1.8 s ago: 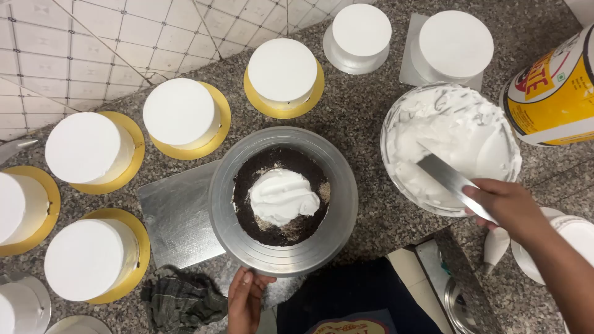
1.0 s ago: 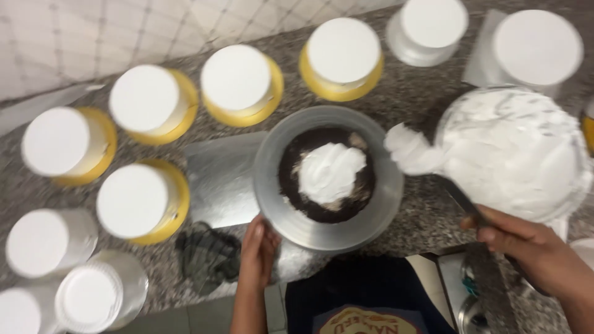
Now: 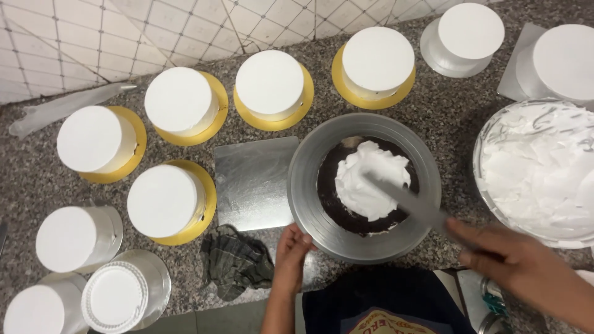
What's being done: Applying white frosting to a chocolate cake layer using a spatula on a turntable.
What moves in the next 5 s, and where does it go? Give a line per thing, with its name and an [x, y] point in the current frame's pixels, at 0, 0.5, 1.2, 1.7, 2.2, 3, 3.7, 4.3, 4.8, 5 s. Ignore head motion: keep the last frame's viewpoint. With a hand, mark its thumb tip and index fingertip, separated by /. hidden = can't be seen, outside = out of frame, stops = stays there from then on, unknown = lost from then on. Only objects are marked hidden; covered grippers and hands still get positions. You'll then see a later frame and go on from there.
long metal icing spatula: [432, 216] [454, 210] [432, 222] [449, 215] [439, 220] [426, 227] [443, 215] [443, 219] [433, 226] [423, 231]
left hand: [311, 237]/[311, 226] [334, 260]/[341, 255] [325, 252]/[333, 252] [329, 259]/[336, 260] [335, 264]/[342, 266] [329, 259]/[337, 263] [328, 260]/[336, 260] [319, 257]/[326, 259] [328, 261]/[334, 261] [319, 254]/[327, 258]
right hand: [465, 261]/[451, 225] [481, 256]/[467, 213] [461, 268]/[452, 233] [465, 262]/[462, 215] [465, 263]/[452, 224] [451, 268]/[442, 233] [467, 265]/[458, 223] [462, 268]/[458, 226] [454, 270]/[447, 231] [450, 273]/[440, 239]

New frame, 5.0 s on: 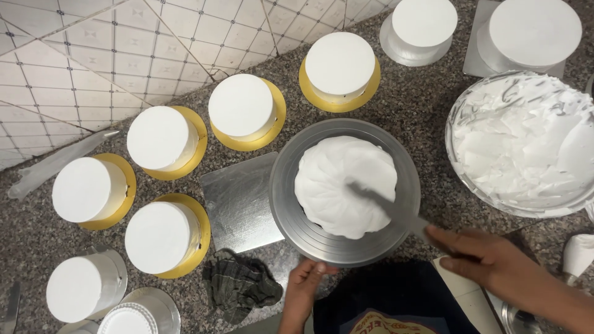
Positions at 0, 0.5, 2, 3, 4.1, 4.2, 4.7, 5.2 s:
long metal icing spatula: [413, 223] [433, 205] [415, 221] [421, 212] [408, 225] [429, 204] [421, 215] [408, 222]
left hand: [319, 262]/[328, 264] [314, 259]/[324, 260] [319, 262]/[330, 265] [332, 270]/[340, 271] [333, 270]/[341, 271] [325, 267]/[331, 270] [330, 270]/[338, 268] [335, 271]/[343, 272]
right hand: [446, 261]/[431, 228] [456, 251]/[447, 207] [443, 256]/[429, 225] [453, 254]/[437, 219] [441, 263]/[428, 231] [462, 248]/[451, 216] [453, 257]/[433, 221] [435, 262]/[422, 222]

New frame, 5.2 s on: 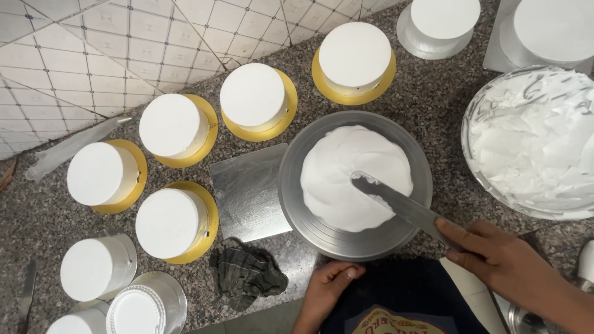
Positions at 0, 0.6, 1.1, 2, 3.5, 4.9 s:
long metal icing spatula: [422, 219] [420, 222] [419, 222] [414, 224] [407, 237] [588, 220]
left hand: [345, 265]/[352, 267] [349, 266]/[353, 265] [303, 247]/[313, 235] [312, 248]/[318, 250] [342, 262]/[348, 255] [321, 244]/[319, 244]
right hand: [448, 261]/[437, 219] [450, 264]/[438, 227] [445, 262]/[436, 228] [446, 262]/[435, 232] [441, 281]/[427, 245] outside

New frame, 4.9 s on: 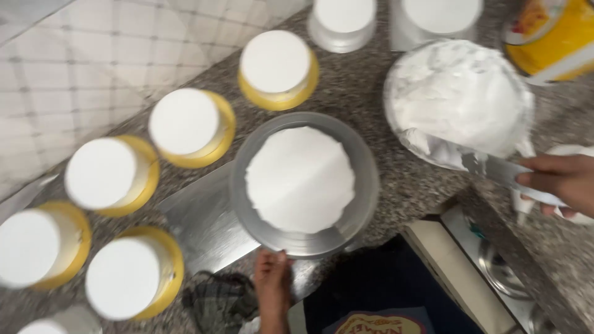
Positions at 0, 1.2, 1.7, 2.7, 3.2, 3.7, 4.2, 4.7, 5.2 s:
long metal icing spatula: [497, 170] [374, 202] [390, 186] [384, 182] [377, 193] [366, 203] [367, 203] [368, 205] [365, 208]
left hand: [281, 253]/[280, 254] [293, 253]/[298, 249] [290, 252]/[297, 254] [293, 255]/[303, 258] [304, 258]/[313, 259] [309, 260]/[319, 259] [286, 252]/[292, 255] [303, 255]/[306, 259] [331, 268]/[332, 266]
right hand: [526, 183]/[518, 177] [405, 236]/[389, 202] [416, 227]/[406, 194] [411, 217]/[395, 189] [408, 229]/[395, 198] [399, 239]/[383, 206] [400, 239]/[384, 204] [400, 240]/[385, 205] [395, 242]/[382, 210]

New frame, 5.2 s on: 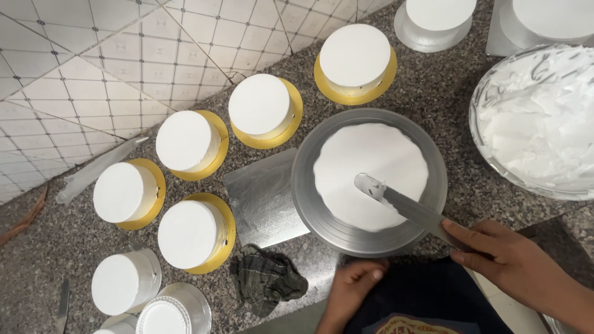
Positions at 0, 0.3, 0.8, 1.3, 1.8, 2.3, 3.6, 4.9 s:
long metal icing spatula: [428, 219] [429, 218] [431, 217] [427, 219] [422, 221] [549, 219] outside outside
round metal turntable with cake: [369, 182] [371, 183] [373, 185] [373, 185] [373, 184] [368, 187] [361, 174] [359, 192]
left hand: [380, 273]/[382, 271] [382, 272]/[385, 271] [323, 245]/[330, 241] [368, 269]/[372, 264] [365, 265]/[366, 267] [352, 256]/[352, 248] [376, 250]/[380, 243] [367, 251]/[359, 239]
right hand: [459, 261]/[447, 224] [457, 259]/[449, 223] [457, 258]/[452, 223] [456, 260]/[447, 225] [444, 264]/[438, 225] [524, 232]/[560, 197] outside outside

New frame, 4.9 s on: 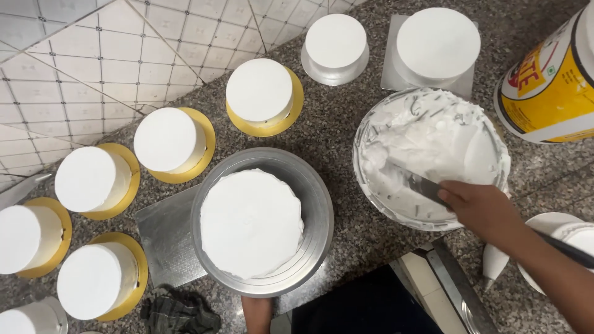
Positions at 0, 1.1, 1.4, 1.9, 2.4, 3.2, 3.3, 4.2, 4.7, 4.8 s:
long metal icing spatula: [459, 201] [303, 277] [234, 310] [221, 270] [230, 266] [213, 261] [210, 266] [231, 270] [232, 277] [220, 267]
round metal turntable with cake: [263, 222] [272, 204] [266, 220] [268, 233] [264, 237] stops
left hand: [268, 280]/[262, 268] [270, 274]/[275, 258] [272, 285]/[278, 276] [250, 281]/[256, 266] [240, 281]/[247, 270] [269, 290]/[274, 280] [271, 292]/[276, 281] [258, 290]/[260, 277] [245, 279]/[248, 265] [246, 280]/[249, 267]

